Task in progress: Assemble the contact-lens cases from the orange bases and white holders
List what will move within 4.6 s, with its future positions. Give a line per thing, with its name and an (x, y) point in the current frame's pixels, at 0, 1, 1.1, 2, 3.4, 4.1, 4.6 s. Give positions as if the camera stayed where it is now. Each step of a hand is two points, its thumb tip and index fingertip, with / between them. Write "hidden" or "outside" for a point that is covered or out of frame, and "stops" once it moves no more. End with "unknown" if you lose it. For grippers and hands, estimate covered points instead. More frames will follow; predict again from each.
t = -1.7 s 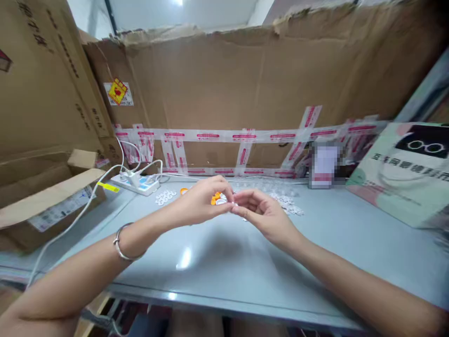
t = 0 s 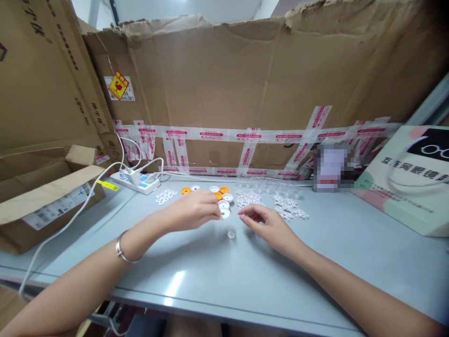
white round case cap: (224, 213) (234, 232) (234, 232) (228, 231) stops
left hand: (217, 214)/(218, 219) (225, 231)/(230, 238) (225, 231)/(230, 238) (171, 208)/(172, 211) (159, 212)/(162, 213) (166, 212)/(166, 216) (162, 213)/(167, 216)
right hand: (242, 217)/(238, 217) (232, 238)/(230, 231) (232, 238)/(230, 231) (232, 237)/(226, 227) stops

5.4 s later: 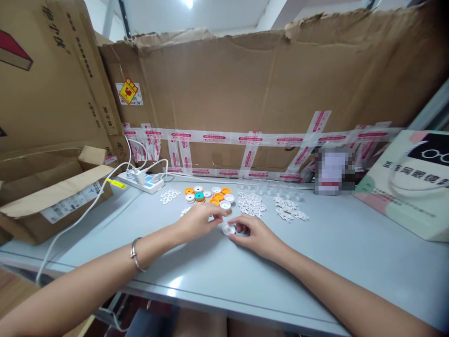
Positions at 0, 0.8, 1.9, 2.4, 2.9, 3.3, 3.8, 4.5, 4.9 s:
small white plastic ring: (224, 219) (231, 229) (227, 230) (226, 230) (226, 230) (227, 231) (225, 229) hidden hidden
tiny white gear: hidden hidden hidden hidden hidden hidden hidden (190, 217) (202, 212)
left hand: (222, 221)/(229, 219) (228, 228)/(231, 230) (220, 233)/(230, 232) (220, 232)/(230, 232) (219, 232)/(229, 233) (217, 233)/(230, 233) (215, 237)/(230, 235) (189, 219)/(194, 221) (202, 212)/(205, 215)

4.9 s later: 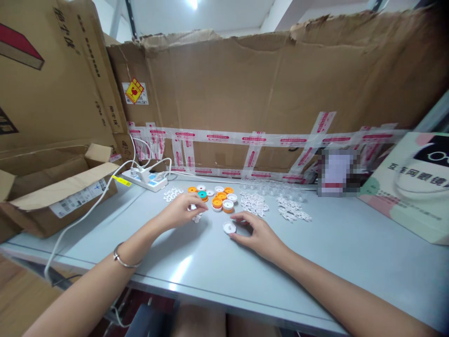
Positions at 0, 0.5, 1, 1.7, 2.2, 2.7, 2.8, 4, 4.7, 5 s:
tiny white gear: (206, 209) (228, 224) (228, 225) (228, 226) hidden hidden hidden hidden hidden hidden
tiny white gear: hidden hidden hidden hidden hidden (200, 215) (200, 216) (227, 225) hidden hidden
left hand: (206, 209)/(209, 212) (227, 225)/(229, 227) (228, 224)/(228, 227) (220, 227)/(229, 235) (212, 213)/(218, 216) (198, 217)/(202, 219) (199, 213)/(201, 219) (230, 233)/(230, 225) (231, 236)/(230, 225) (233, 235)/(232, 227)

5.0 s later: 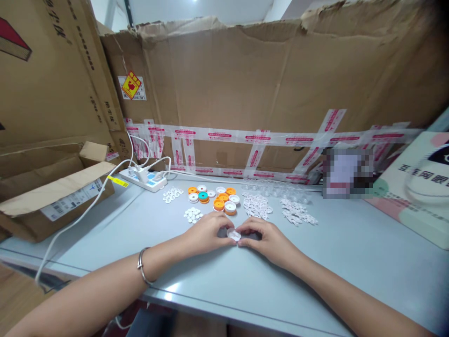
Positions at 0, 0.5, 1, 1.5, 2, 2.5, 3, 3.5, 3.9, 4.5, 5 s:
white round case cap: (234, 236) (234, 236) (233, 236) (234, 234) (237, 234) (242, 224) stops
orange round case base: (219, 204) (219, 204) (219, 204) (219, 204) (219, 202) (236, 214) (237, 217) (237, 217) (237, 217) (240, 220) (239, 221)
right hand: (239, 242)/(234, 235) (238, 239)/(236, 237) (238, 244)/(234, 245) (237, 244)/(233, 231) (237, 241)/(233, 229) (241, 233)/(238, 219) (240, 231)/(236, 217) (240, 230)/(236, 218) (241, 230)/(237, 217) (240, 231)/(235, 217) (240, 232)/(239, 210)

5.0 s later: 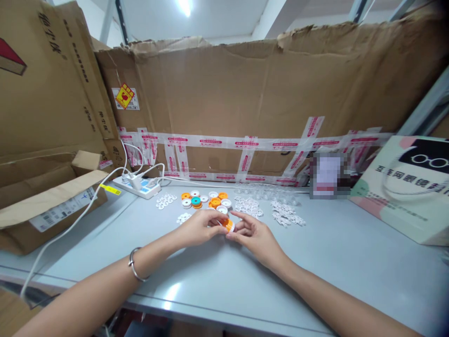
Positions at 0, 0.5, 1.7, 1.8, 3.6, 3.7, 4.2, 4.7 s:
white round case cap: (231, 228) (231, 230) (230, 228) (231, 229) (232, 243) stops
orange round case base: (227, 225) (228, 227) (230, 223) (231, 224) (232, 240) stops
white lens holder frame: hidden hidden hidden hidden (287, 227) (285, 222) (231, 220) (222, 213)
left hand: (228, 231)/(232, 225) (228, 235)/(233, 227) (227, 231)/(234, 219) (226, 231)/(234, 222) (234, 250)/(236, 230) (235, 247)/(237, 225) (235, 222)/(238, 223) (224, 208)/(227, 208)
right hand: (228, 235)/(228, 214) (228, 237)/(234, 220) (236, 219)/(232, 222) (235, 220)/(232, 223) (287, 225)/(296, 230) (284, 223)/(292, 228) (233, 226)/(230, 233) (247, 228)/(245, 224)

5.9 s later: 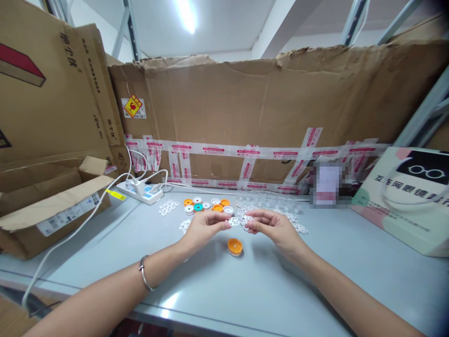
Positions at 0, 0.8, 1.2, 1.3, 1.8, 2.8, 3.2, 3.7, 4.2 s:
white lens holder frame: (234, 222) (234, 228) (236, 233) (236, 233) (236, 232) (238, 232) (230, 219) (234, 223) (235, 225)
white slotted lens basket: (246, 221) (239, 227) (240, 233) (240, 232) (239, 232) (241, 231) (232, 219) (236, 223) (237, 225)
left hand: (232, 225)/(232, 219) (236, 231)/(235, 222) (236, 237)/(238, 231) (235, 237)/(238, 232) (234, 235)/(235, 234) (237, 232)/(236, 234) (229, 220)/(226, 219) (231, 224)/(228, 223) (230, 227)/(231, 226)
right hand: (247, 223)/(245, 217) (239, 233)/(237, 224) (237, 239)/(239, 230) (237, 240)/(236, 230) (238, 239)/(233, 230) (237, 236)/(238, 233) (249, 220)/(250, 218) (246, 223)/(245, 226) (252, 214)/(256, 214)

